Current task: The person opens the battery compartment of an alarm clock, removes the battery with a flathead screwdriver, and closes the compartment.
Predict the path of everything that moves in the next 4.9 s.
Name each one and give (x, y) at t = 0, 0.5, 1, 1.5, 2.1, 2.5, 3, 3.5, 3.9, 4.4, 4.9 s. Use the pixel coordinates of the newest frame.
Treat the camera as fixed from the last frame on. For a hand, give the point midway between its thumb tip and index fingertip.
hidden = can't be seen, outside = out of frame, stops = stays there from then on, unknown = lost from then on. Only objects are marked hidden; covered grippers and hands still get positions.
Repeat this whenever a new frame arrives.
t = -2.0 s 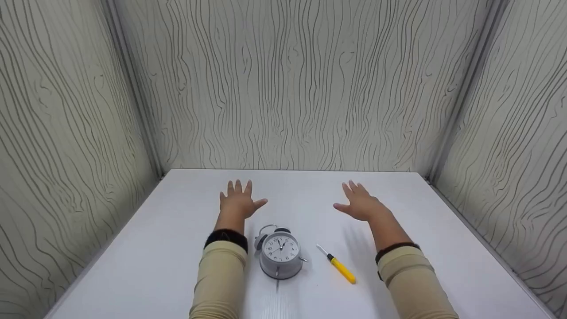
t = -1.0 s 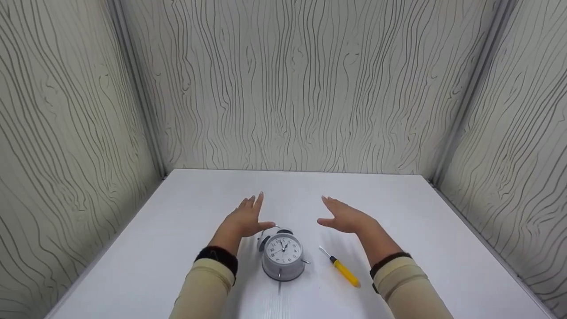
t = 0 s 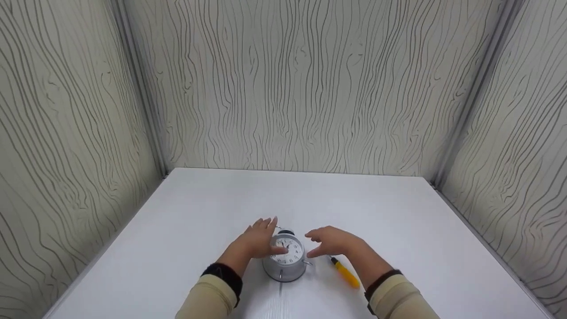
white twin-bell alarm clock: (284, 257) (284, 257) (285, 257) (286, 257) (287, 255) (289, 249) (287, 243) (293, 241) (293, 242) (295, 240) (299, 230)
left hand: (289, 241) (293, 250) (293, 257) (294, 257) (296, 257) (298, 251) (295, 243) (301, 240) (301, 241) (305, 238) (297, 220)
right hand: (313, 254) (314, 271) (312, 274) (313, 274) (314, 271) (313, 263) (308, 254) (307, 257) (308, 255) (310, 253) (315, 245)

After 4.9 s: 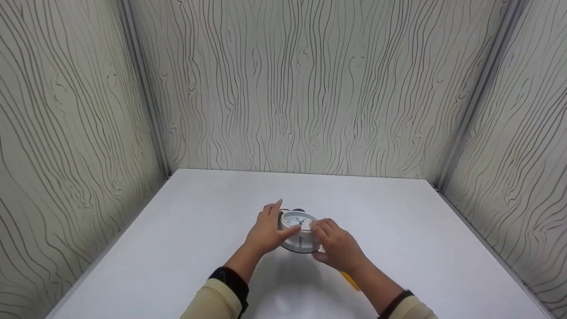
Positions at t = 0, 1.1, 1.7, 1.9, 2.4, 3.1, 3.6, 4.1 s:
white twin-bell alarm clock: (299, 231) (301, 212) (298, 214) (298, 214) (296, 214) (300, 230) (300, 240) (298, 251)
small black battery cover: hidden hidden (305, 227) (304, 227) (305, 223) (306, 245) (305, 252) (302, 262)
left hand: (298, 221) (289, 214) (291, 217) (290, 217) (285, 211) (293, 223) (288, 228) (288, 240)
right hand: (316, 246) (320, 229) (319, 229) (318, 228) (315, 232) (322, 229) (324, 240) (321, 252)

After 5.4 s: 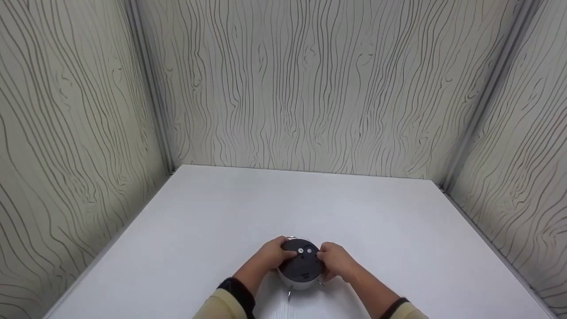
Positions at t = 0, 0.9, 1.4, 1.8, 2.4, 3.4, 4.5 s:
left hand: (301, 255) (291, 250) (302, 248) (304, 258) (302, 266) stops
right hand: (324, 263) (321, 262) (309, 264) (307, 270) (306, 271) (305, 275) (311, 277)

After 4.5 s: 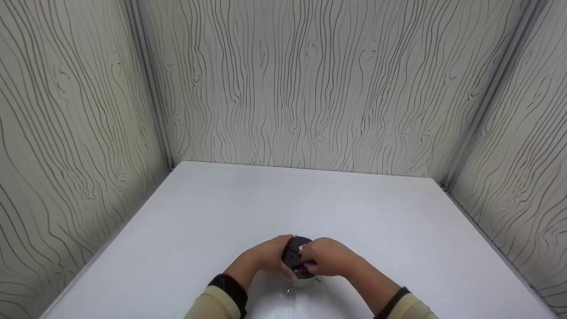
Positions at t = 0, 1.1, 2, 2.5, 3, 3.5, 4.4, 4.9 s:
yellow-handled flathead screwdriver: hidden (349, 269) (349, 269) (349, 269) (349, 269) (349, 269) (346, 258) (340, 247)
small black battery cover: (305, 267) (318, 243) (345, 244) (343, 249) (343, 250) (342, 250) hidden hidden
right hand: (312, 276) (328, 251) (357, 253) (356, 262) (354, 263) (349, 266) (346, 264) (339, 253)

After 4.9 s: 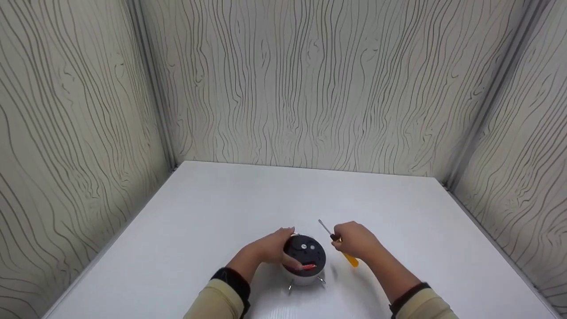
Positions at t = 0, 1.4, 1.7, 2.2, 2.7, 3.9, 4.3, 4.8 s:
yellow-handled flathead screwdriver: (341, 245) (307, 235) (302, 232) (294, 238) (286, 240) (278, 244) (278, 245) (274, 248)
left hand: (306, 253) (317, 245) (310, 246) (301, 249) (292, 251) (282, 252) (283, 255) (281, 258)
right hand: (340, 252) (315, 240) (319, 245) (311, 264) stops

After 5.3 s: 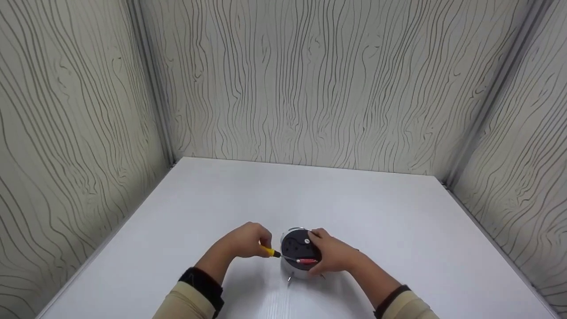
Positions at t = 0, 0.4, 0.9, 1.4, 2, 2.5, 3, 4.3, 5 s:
yellow-handled flathead screwdriver: (269, 252) (267, 255) (265, 258) (265, 261) (264, 257) (260, 242) (264, 239) (266, 252) hidden
left hand: (275, 262) (273, 266) (272, 269) (271, 273) (271, 268) (268, 253) (270, 250) (270, 259) (282, 261)

